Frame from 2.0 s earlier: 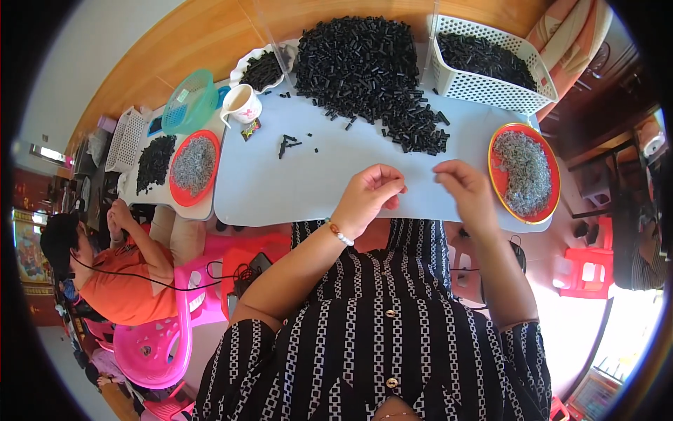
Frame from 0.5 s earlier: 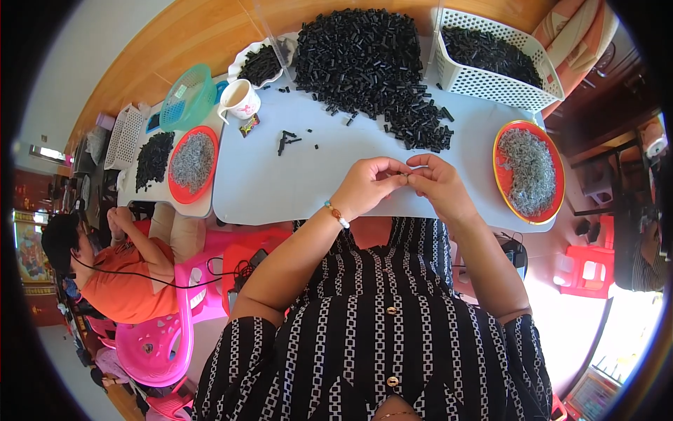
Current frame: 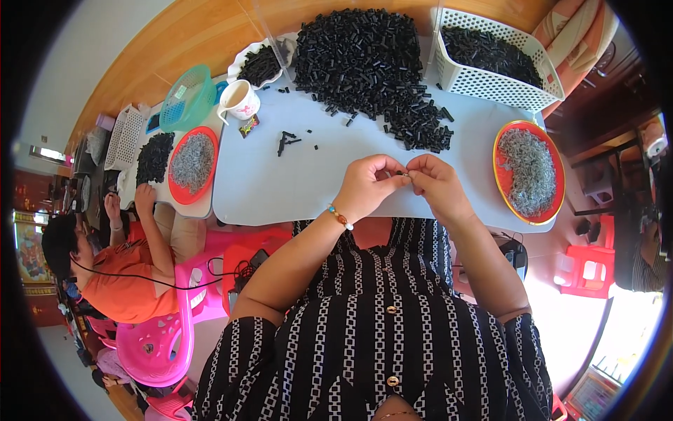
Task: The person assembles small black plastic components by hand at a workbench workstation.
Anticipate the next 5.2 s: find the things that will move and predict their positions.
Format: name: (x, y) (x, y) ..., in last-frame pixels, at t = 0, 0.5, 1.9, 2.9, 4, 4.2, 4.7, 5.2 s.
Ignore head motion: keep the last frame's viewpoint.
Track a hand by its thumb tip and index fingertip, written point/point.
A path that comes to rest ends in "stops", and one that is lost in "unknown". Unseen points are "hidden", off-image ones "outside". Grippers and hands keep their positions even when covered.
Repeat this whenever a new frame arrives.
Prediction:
small black plastic tube: hidden hidden (400, 141) (403, 207) (385, 199) (386, 198) (392, 195) (399, 205)
small black plastic insert: hidden hidden hidden (380, 160) (380, 160) (385, 166) (397, 184) (403, 198)
left hand: (406, 179)/(403, 174) (389, 172)/(391, 168) (411, 149)/(408, 144) (390, 209)/(399, 186) (373, 202)/(384, 198) (375, 202)/(385, 196) (379, 200)/(393, 190) (391, 208)/(398, 199)
right hand: (410, 174)/(407, 169) (421, 174)/(417, 168) (434, 180)/(432, 175) (423, 205)/(415, 200) (411, 168)/(410, 162) (389, 166)/(383, 159) (404, 182)/(399, 176) (409, 197)/(407, 192)

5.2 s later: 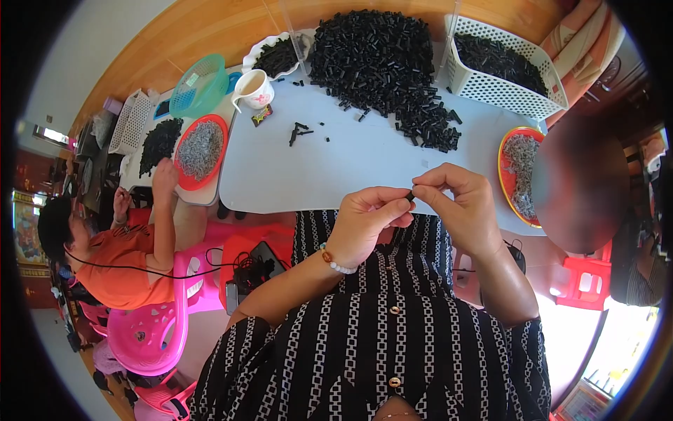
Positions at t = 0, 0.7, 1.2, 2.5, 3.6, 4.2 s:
small black plastic tube: (409, 198) (413, 209) (414, 213) hidden hidden hidden
small black plastic tube: hidden hidden hidden (397, 143) (412, 200) (403, 199)
tiny metal spring: (425, 163) (425, 163) (425, 163) hidden (418, 195) hidden
left hand: (401, 200)/(407, 193) (398, 208)/(414, 207) (401, 207)/(415, 210) (400, 148)/(400, 140) (406, 207)/(410, 180) (396, 205)/(400, 195)
right hand: (420, 190)/(418, 185) (417, 217)/(420, 194) (416, 220)/(414, 200) (427, 170)/(431, 168) (425, 194)/(424, 188) (424, 194)/(420, 183)

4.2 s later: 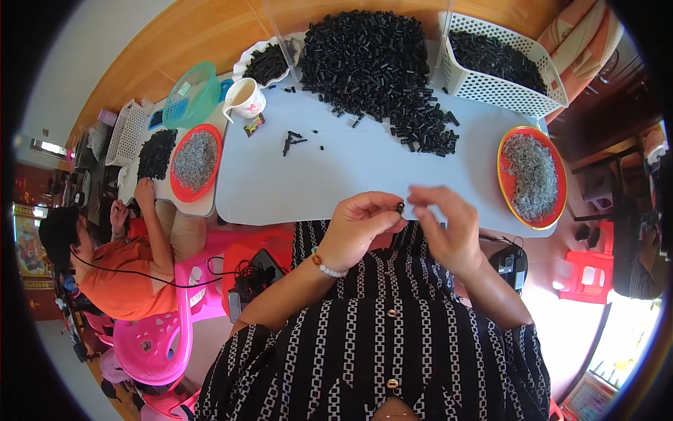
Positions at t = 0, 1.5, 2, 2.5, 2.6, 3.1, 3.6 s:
small black plastic tube: (400, 207) (407, 213) (405, 224) (413, 223) (412, 222) (414, 227) (412, 208)
small black plastic insert: hidden (414, 210) (420, 214) (426, 219) (422, 219) (419, 209) (416, 200)
left hand: (393, 214)/(397, 203) (401, 219)/(405, 209) (404, 230)/(408, 219) (404, 232)/(404, 218) (406, 230)/(411, 214) (407, 234)/(415, 221) (399, 214)/(413, 205)
right hand: (421, 203)/(417, 192) (422, 207)/(420, 205) (424, 222)/(422, 219) (433, 221)/(439, 215) (430, 221)/(434, 214) (432, 222)/(429, 218) (417, 228)/(414, 188)

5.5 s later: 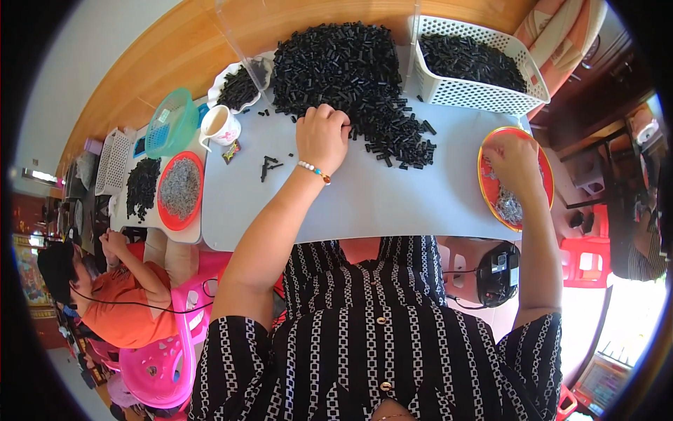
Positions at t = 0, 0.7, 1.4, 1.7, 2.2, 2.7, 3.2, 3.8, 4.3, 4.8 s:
small black plastic tube: hidden (366, 185) (380, 232) (385, 233) (388, 235) (387, 230) (386, 230) (386, 229) (394, 243) (395, 254)
small black plastic insert: hidden hidden hidden hidden hidden hidden hidden (402, 196) (398, 241) (398, 238)
tiny metal spring: hidden hidden (449, 207) (400, 244) (393, 237) hidden hidden hidden hidden hidden
left hand: (347, 127)/(348, 124) (357, 186)/(371, 177) (378, 239)/(383, 226) (374, 234)/(384, 223) (376, 236)/(383, 230) (377, 234)/(382, 226) (374, 231)/(386, 224) (376, 235)/(387, 227) (386, 249)/(394, 236) (383, 255)/(392, 248)
right hand: (491, 147)/(489, 146) (493, 176)/(490, 175) (460, 202)/(462, 195) (412, 242)/(413, 234) (399, 237)/(400, 237) (402, 235)/(401, 233) (418, 184)/(418, 182) (409, 198)/(412, 195) (410, 237)/(408, 233) (411, 250)/(406, 248)

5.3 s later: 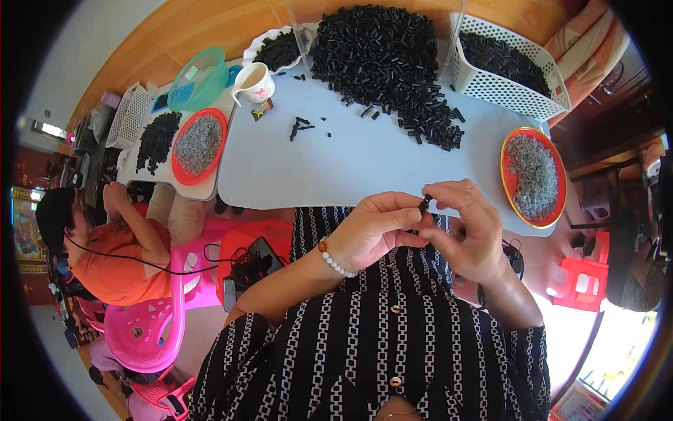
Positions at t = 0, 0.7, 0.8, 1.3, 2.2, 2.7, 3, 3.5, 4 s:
small black plastic tube: (424, 206) (419, 215) (419, 215) (465, 122) hidden hidden hidden hidden hidden
small black plastic tube: hidden hidden hidden hidden (415, 163) (422, 208) (414, 201) (420, 211) (414, 208)
tiny metal spring: hidden hidden hidden hidden hidden (462, 193) (440, 214) hidden hidden
left hand: (409, 212)/(421, 204) (408, 210)/(424, 213) (407, 209)/(422, 214) (403, 171)/(409, 162) (411, 167)/(420, 158) (416, 218)/(423, 204) (404, 198)/(418, 192) (406, 210)/(418, 203) (399, 207)/(415, 200)
right hand: (430, 224)/(431, 195) (415, 223)/(420, 201) (414, 223)/(419, 202) (467, 134)/(471, 111) (509, 171)/(507, 167) (470, 197)/(472, 189) (445, 215)/(448, 210) (435, 219)/(435, 214) (436, 159)/(438, 155)

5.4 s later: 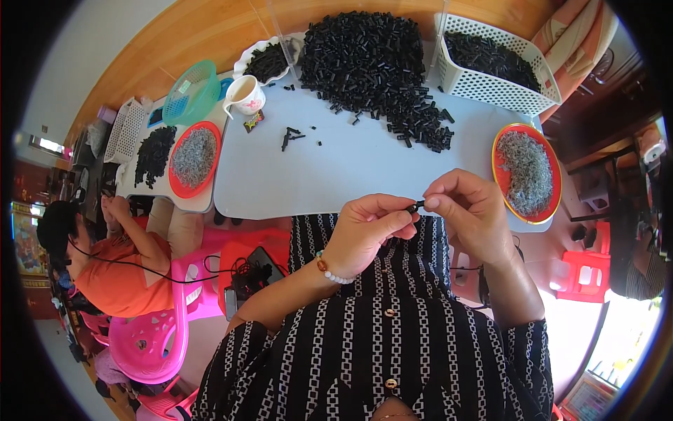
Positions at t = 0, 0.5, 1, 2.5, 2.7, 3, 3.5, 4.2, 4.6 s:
small black plastic tube: (411, 208) (413, 214) (412, 207) (413, 213) (413, 213) (415, 216) (413, 216) (421, 215) (417, 222)
left hand: (403, 216)/(410, 203) (405, 219)/(413, 210) (405, 216)/(411, 204) (404, 221)/(413, 206) (404, 222)/(413, 208) (403, 222)/(414, 210) (405, 222)/(412, 210) (409, 219)/(424, 215) (403, 221)/(417, 221)
right hand: (430, 199)/(429, 198) (431, 210)/(432, 207) (432, 209)/(434, 205) (437, 209)/(435, 202) (435, 212)/(433, 204) (435, 212)/(431, 207) (431, 218)/(427, 210) (429, 205)/(425, 193) (417, 233)/(415, 206)

